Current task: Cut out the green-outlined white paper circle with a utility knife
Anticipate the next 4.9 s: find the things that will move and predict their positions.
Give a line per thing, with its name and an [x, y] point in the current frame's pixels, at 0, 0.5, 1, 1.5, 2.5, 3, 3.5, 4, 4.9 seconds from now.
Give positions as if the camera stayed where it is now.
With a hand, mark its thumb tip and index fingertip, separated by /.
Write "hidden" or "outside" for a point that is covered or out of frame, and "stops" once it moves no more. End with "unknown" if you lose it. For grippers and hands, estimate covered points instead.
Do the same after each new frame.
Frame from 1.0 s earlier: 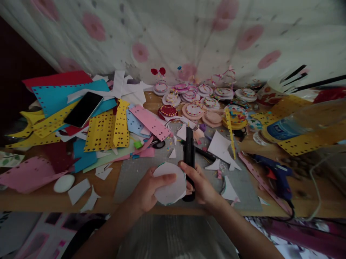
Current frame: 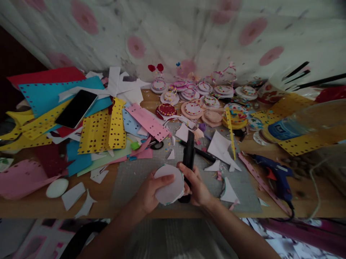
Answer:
white paper circle with green outline: [169, 184] [168, 180] [169, 185] [169, 190] [157, 149] [156, 151] [157, 151] [156, 150] [158, 155]
black utility knife: [188, 165] [186, 163] [190, 166] [192, 161] [197, 141] [184, 154] [185, 153] [185, 152] [186, 156]
left hand: [176, 176]/[177, 177] [176, 173]/[180, 180] [174, 178]/[176, 179] [171, 184]/[169, 186] [162, 146]/[164, 145] [160, 147]/[161, 148] [161, 148]/[162, 148] [161, 146]/[162, 147] [162, 152]/[163, 151]
right hand: [180, 165]/[182, 182] [179, 162]/[182, 181] [182, 170]/[184, 179] [182, 169]/[182, 176] [194, 144]/[192, 141] [183, 158]/[183, 150] [184, 157]/[184, 149] [185, 157]/[185, 149] [186, 159]/[185, 152]

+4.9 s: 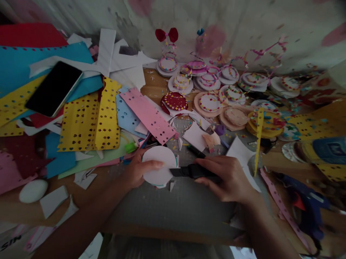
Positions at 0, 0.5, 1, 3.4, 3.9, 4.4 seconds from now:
white paper circle with green outline: [159, 166] [159, 165] [159, 169] [160, 191] [168, 163] [165, 167]
black utility knife: [196, 171] [197, 169] [202, 169] [198, 170] [210, 155] [191, 171]
left hand: [164, 164]/[165, 159] [166, 163]/[167, 160] [165, 169]/[166, 165] [164, 195]/[166, 187] [166, 167]/[178, 148] unknown
right hand: [196, 179]/[194, 164] [196, 176]/[195, 163] [202, 175]/[198, 161] [198, 179]/[194, 164] [207, 160]/[207, 153] [189, 179]/[190, 167]

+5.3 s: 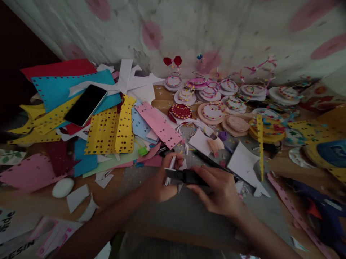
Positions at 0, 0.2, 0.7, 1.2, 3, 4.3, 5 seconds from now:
white paper circle with green outline: [170, 171] [170, 172] [170, 172] [171, 169] [170, 178] [174, 165] [182, 169]
black utility knife: [189, 177] [198, 173] [203, 160] [191, 175] [191, 168] [207, 158] [212, 165]
left hand: [176, 189]/[184, 161] [175, 189]/[183, 162] [172, 188]/[180, 163] [177, 183]/[183, 158] [177, 163]/[180, 179] [173, 156]/[176, 159] [180, 166]/[182, 162]
right hand: [190, 183]/[190, 170] [194, 179]/[194, 166] [199, 168]/[201, 159] [190, 183]/[191, 169] [190, 173]/[193, 164] [202, 162]/[204, 157] [195, 168]/[197, 165]

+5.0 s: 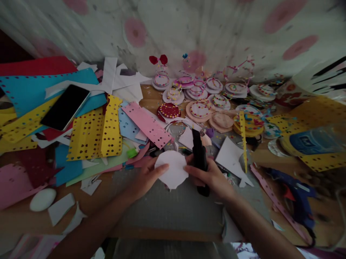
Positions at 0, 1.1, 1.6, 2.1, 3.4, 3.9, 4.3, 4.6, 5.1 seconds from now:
white paper circle with green outline: [171, 169] [173, 174] [173, 175] [170, 166] [156, 164] [157, 163] [158, 167] [158, 167] [157, 160]
black utility knife: [200, 162] [195, 168] [195, 169] [192, 168] [193, 166] [188, 171] [200, 159] [189, 172] [198, 157]
left hand: [169, 166]/[172, 161] [171, 168]/[176, 167] [170, 169]/[172, 173] [171, 168]/[176, 175] [162, 161]/[162, 173] [162, 159]/[158, 178] [161, 165]/[159, 184] [161, 163]/[157, 185] [160, 156]/[167, 174]
right hand: [183, 166]/[186, 163] [182, 170]/[190, 177] [180, 172]/[191, 180] [178, 169]/[184, 178] [187, 173]/[192, 166] [181, 178]/[188, 169] [193, 163]/[197, 157] [182, 181]/[189, 171] [191, 163]/[198, 158]

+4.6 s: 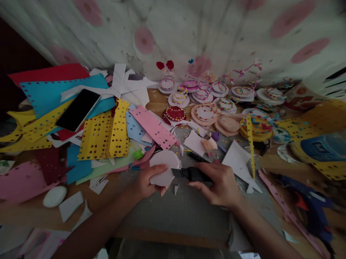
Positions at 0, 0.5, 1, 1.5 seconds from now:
white paper circle with green outline: [164, 168] [163, 161] [165, 157] [167, 164]
black utility knife: [195, 174] [204, 160] [188, 172] [212, 152]
left hand: [167, 164]/[163, 186] [166, 157]/[172, 176] [169, 157]/[164, 172] [172, 162]/[165, 179]
right hand: [188, 183]/[194, 174] [197, 165]/[203, 161] [183, 179]/[193, 174] [201, 156]/[208, 154]

